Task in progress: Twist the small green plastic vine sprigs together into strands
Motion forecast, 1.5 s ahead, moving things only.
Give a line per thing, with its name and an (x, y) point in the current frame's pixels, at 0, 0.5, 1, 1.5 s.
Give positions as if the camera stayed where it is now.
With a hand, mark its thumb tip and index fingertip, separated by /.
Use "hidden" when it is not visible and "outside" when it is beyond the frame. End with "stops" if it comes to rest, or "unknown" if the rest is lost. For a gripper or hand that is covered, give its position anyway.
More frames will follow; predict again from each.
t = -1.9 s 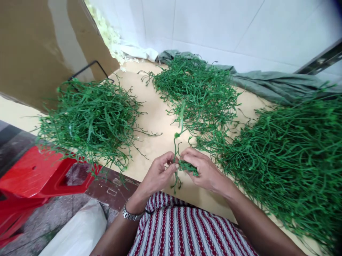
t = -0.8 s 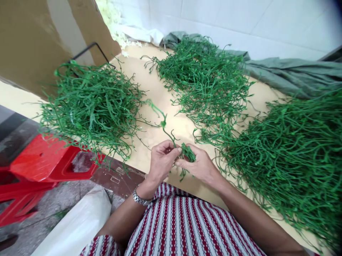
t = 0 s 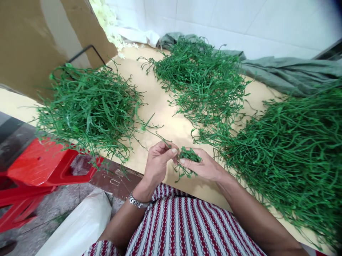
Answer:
small bundle of green sprigs: (189, 156) (192, 161) (207, 148) (190, 148)
long green vine stem: (156, 134) (158, 132) (149, 122) (112, 114)
left hand: (179, 149)/(177, 150) (182, 149)/(177, 150) (173, 136)/(169, 139) (173, 131)/(169, 134)
right hand: (178, 161)/(176, 163) (181, 167)/(177, 166) (193, 149)/(192, 153) (174, 154)/(177, 140)

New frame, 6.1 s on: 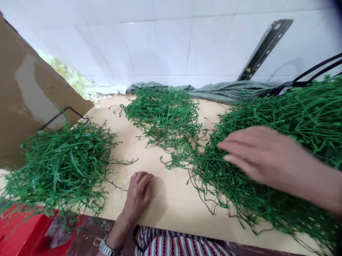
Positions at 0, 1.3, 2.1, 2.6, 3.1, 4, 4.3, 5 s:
tangled bunch of green sprigs: hidden hidden hidden hidden (130, 73) (155, 182) (144, 182) (148, 198)
left hand: (150, 183)/(154, 179) (138, 101)/(139, 103) (147, 97)/(145, 97) (161, 92)/(161, 92) (133, 97)/(135, 96) (150, 197)/(151, 189) (141, 193)/(142, 185) (136, 204)/(138, 197)
right hand: (225, 157)/(217, 148) (172, 178)/(166, 165) (171, 172)/(167, 166) (173, 175)/(170, 170) (179, 179)/(172, 173) (167, 157)/(162, 156) (170, 142)/(171, 142) (160, 173)/(157, 173)

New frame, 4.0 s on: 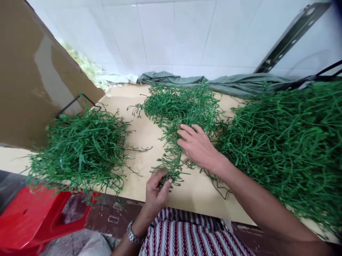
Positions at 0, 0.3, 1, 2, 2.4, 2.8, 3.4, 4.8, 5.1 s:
tangled bunch of green sprigs: (172, 167) (164, 165) (167, 179) (167, 168) (173, 162) (170, 175) (169, 175) (162, 184) (157, 187)
left hand: (168, 179)/(169, 173) (159, 175)/(160, 169) (156, 185)/(158, 179) (155, 155)/(153, 147) (176, 164)/(180, 168) (171, 163)/(172, 165) (167, 166)/(171, 165) (164, 170)/(162, 173) (155, 172)/(154, 174)
right hand: (185, 144)/(179, 143) (189, 130)/(190, 130) (180, 157)/(177, 157) (199, 158)/(193, 159) (188, 162)/(180, 163) (184, 163)/(180, 161) (171, 171)/(174, 174) (164, 175)/(157, 154) (168, 159)/(156, 159)

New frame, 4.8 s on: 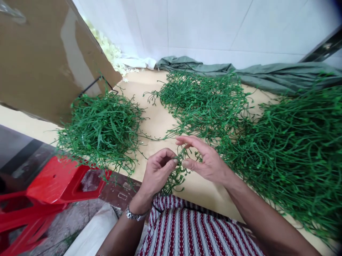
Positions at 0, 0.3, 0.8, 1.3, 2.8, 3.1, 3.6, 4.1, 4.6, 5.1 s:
tangled bunch of green sprigs: (175, 173) (170, 175) (173, 177) (177, 175) (186, 170) (194, 174) (164, 167) (176, 161) (184, 172) (184, 175)
thin strand of green sprigs: hidden hidden hidden hidden (207, 171) (207, 172) (210, 179) (244, 177) (208, 153) (204, 158)
left hand: (178, 159)/(176, 163) (170, 160)/(169, 161) (174, 159)/(173, 162) (182, 160)/(184, 164) (192, 169)/(195, 174) (195, 168)/(198, 173) (192, 178)/(195, 185) (194, 179)/(198, 189) (196, 151)/(200, 149) (195, 147)/(190, 151)
right hand: (180, 164)/(174, 142) (185, 149)/(170, 148) (175, 162)/(171, 153) (186, 160)/(180, 154) (201, 173)/(203, 174) (202, 185)/(199, 173) (204, 182)/(205, 186) (237, 182)/(236, 186) (195, 159)/(194, 150) (194, 156)/(193, 158)

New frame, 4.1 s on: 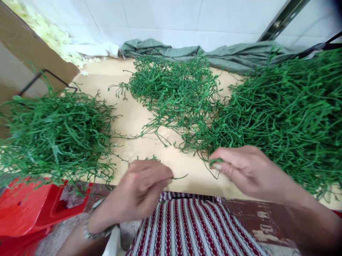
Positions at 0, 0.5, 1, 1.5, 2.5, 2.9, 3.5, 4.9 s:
tangled bunch of green sprigs: (147, 163) (158, 172) (159, 174) (152, 169) (144, 171) (148, 173) (149, 173) (154, 172)
thin strand of green sprigs: (215, 163) (182, 146) (178, 152) (194, 155) (184, 147) (163, 148) (168, 147) (165, 152)
left hand: (167, 178)/(172, 187) (168, 147)/(171, 144) (167, 143)/(164, 147) (151, 132)/(151, 136) (141, 136)/(140, 138) (152, 131)/(151, 133) (148, 136)/(149, 134) (152, 154)/(154, 155)
right hand: (210, 169)/(210, 173) (169, 155)/(168, 145) (169, 152)/(169, 153) (184, 163)/(180, 164) (174, 152)/(169, 146) (156, 154)/(152, 144) (159, 153)/(158, 149) (158, 154)/(160, 158)

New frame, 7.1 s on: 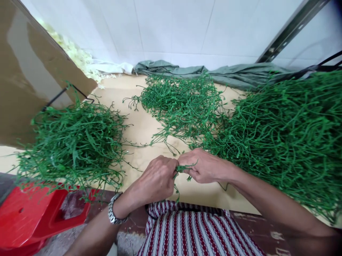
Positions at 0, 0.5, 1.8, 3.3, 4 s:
tangled bunch of green sprigs: (175, 181) (168, 185) (166, 186) (174, 183) (164, 182)
thin strand of green sprigs: (183, 169) (182, 159) (183, 155) (198, 156) (199, 162)
left hand: (169, 174)/(173, 178) (181, 167)/(173, 175) (183, 166)/(166, 177) (189, 160)/(180, 171) (184, 164)/(182, 171)
right hand: (185, 169)/(183, 175) (180, 163)/(187, 167) (185, 155)/(187, 161) (191, 162)/(193, 169) (193, 168)/(200, 171)

